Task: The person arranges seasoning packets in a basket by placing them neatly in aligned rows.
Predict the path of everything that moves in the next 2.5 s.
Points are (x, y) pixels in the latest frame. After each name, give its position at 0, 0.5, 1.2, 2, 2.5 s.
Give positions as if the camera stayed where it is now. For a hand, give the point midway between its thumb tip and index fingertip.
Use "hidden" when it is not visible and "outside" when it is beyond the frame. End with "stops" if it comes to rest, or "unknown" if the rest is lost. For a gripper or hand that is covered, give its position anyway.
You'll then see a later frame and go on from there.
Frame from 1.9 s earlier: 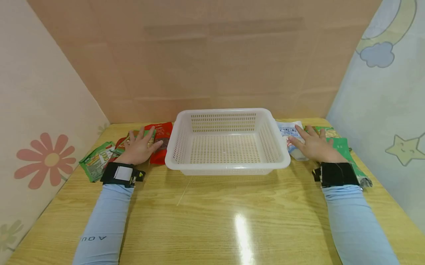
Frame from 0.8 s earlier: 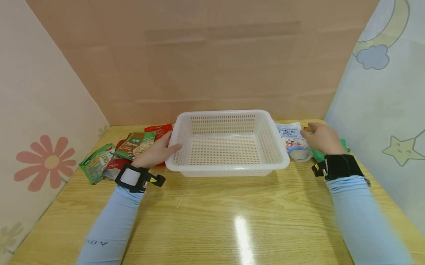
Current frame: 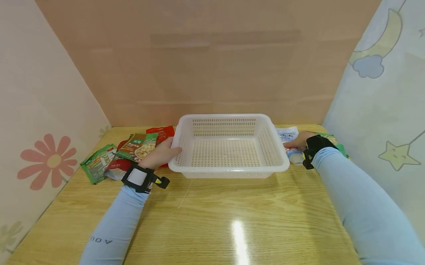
white and blue salt pouch: (290, 141) (288, 138) (314, 132) (312, 112) (286, 115)
left hand: (184, 143) (183, 144) (182, 143) (182, 142) (188, 126)
right hand: (295, 148) (294, 147) (316, 135) (309, 115) (283, 119)

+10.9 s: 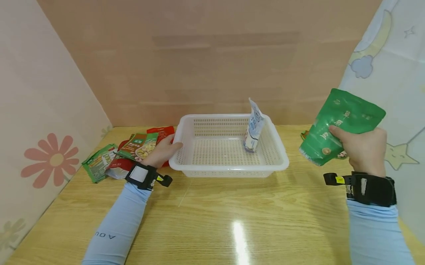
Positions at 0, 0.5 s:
plain green salt pouch: (339, 129) (322, 127)
left hand: (183, 138) (178, 129)
right hand: (345, 126) (328, 124)

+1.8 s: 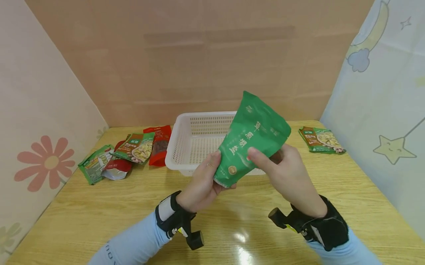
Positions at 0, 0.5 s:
plain green salt pouch: (250, 140) (233, 124)
left hand: (230, 153) (216, 137)
right hand: (254, 145) (266, 93)

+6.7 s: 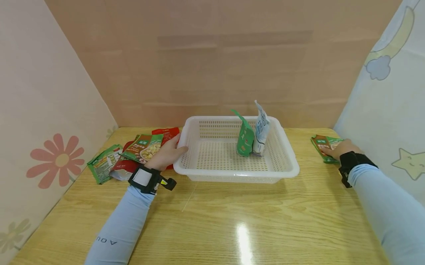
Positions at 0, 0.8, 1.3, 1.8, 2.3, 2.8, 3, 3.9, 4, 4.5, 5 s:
brown and green seasoning packet: (329, 147) (326, 150) (352, 139) (349, 129) (325, 132) (281, 142) (262, 147) (230, 144) stops
left hand: (191, 141) (190, 141) (189, 141) (189, 140) (186, 132) (225, 144) (233, 150) (226, 142) (220, 137) (226, 134) (226, 134)
right hand: (341, 149) (342, 152) (356, 137) (351, 120) (322, 121) (279, 135) (263, 142) (237, 155) (237, 155) (241, 155) (236, 156)

